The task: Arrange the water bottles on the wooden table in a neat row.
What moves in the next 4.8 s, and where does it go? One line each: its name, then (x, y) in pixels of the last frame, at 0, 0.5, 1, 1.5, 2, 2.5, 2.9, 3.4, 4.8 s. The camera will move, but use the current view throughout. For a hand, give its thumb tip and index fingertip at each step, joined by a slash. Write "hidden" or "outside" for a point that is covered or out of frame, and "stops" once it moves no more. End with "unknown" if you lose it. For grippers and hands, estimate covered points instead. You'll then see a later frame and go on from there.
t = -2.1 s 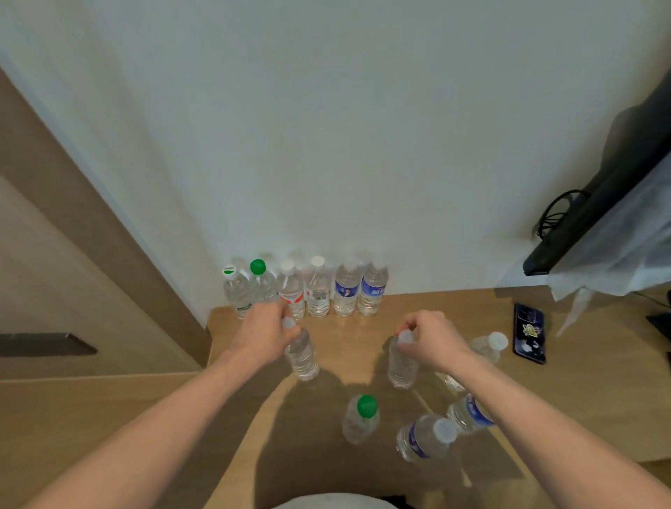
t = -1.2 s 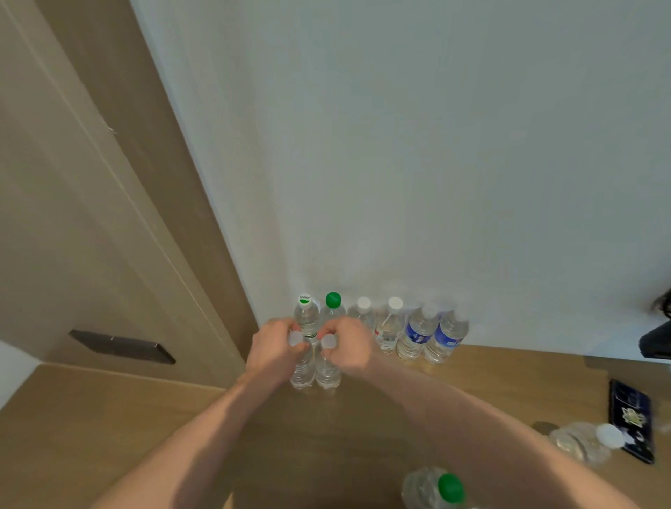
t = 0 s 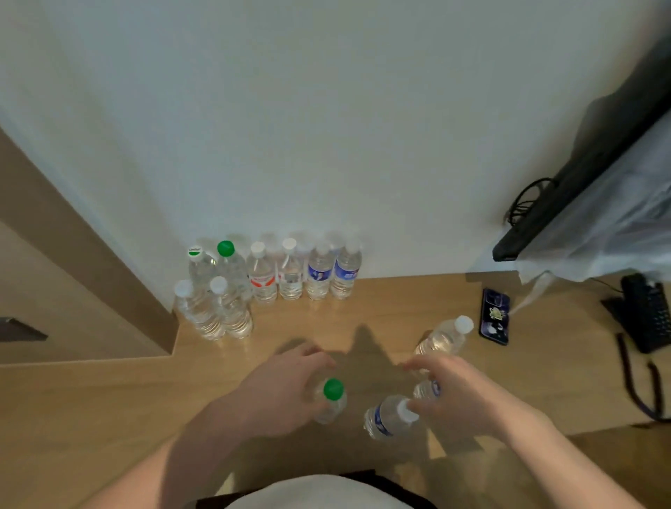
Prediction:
blue-label bottle with white cap: (389, 418) (389, 418) (394, 416) (396, 397) (325, 326) (280, 322) (268, 308) (267, 306) (262, 302)
blue-label bottle with white cap: (428, 391) (458, 390) (464, 389) (462, 389) (433, 359) (415, 356) (410, 352) (373, 322) (328, 305)
left hand: (337, 392)/(342, 360) (422, 385)/(422, 359) (404, 411)/(416, 393) (412, 374)/(403, 357) (330, 304)/(315, 297) (284, 296)/(271, 287) (263, 287)/(257, 282) (264, 280)/(255, 268) (323, 360)/(317, 337)
right hand: (404, 400)/(398, 363) (457, 391)/(454, 372) (459, 387)/(449, 372) (443, 383)/(446, 376) (425, 355)/(424, 345) (406, 351)/(402, 340) (402, 347)/(396, 339) (366, 308)/(358, 298) (419, 298)/(407, 282)

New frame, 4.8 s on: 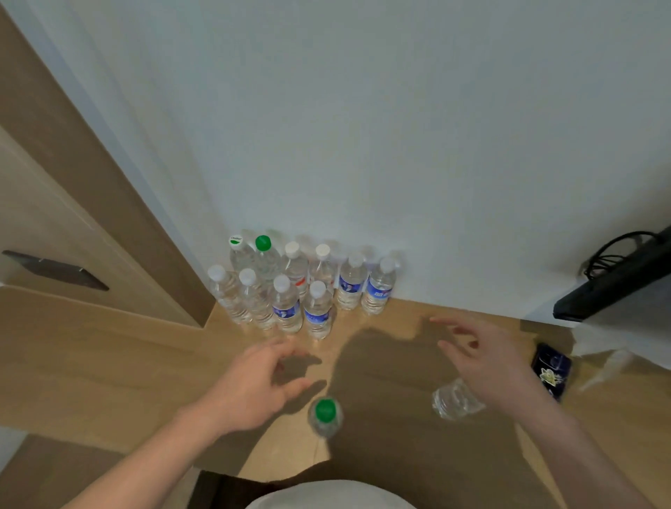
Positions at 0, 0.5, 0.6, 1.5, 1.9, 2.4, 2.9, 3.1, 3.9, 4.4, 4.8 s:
clear bottle with green cap: (325, 417) (337, 409) (341, 397) (353, 317) (350, 314) (351, 320) (349, 322) (349, 324) (349, 319) stops
clear ribbed bottle with white cap: (457, 399) (472, 400) (471, 400) (405, 326) (386, 317) (380, 320) stops
left hand: (316, 379)/(317, 354) (341, 395)/(343, 373) (346, 382)/(343, 361) (352, 299)/(357, 285) (349, 294)/(353, 282) (351, 297)/(352, 287) (350, 301)/(354, 285) (351, 305)/(353, 283) (355, 298)/(353, 279) (353, 300)/(356, 284) (346, 309)/(343, 279)
right hand: (437, 342)/(427, 320) (484, 401)/(477, 369) (480, 397)/(474, 372) (411, 307)/(401, 294) (389, 301)/(379, 288) (383, 305)/(372, 293) (380, 305)/(370, 293) (381, 303)/(370, 286) (387, 303)/(373, 282) (386, 303)/(375, 286) (381, 308)/(373, 284)

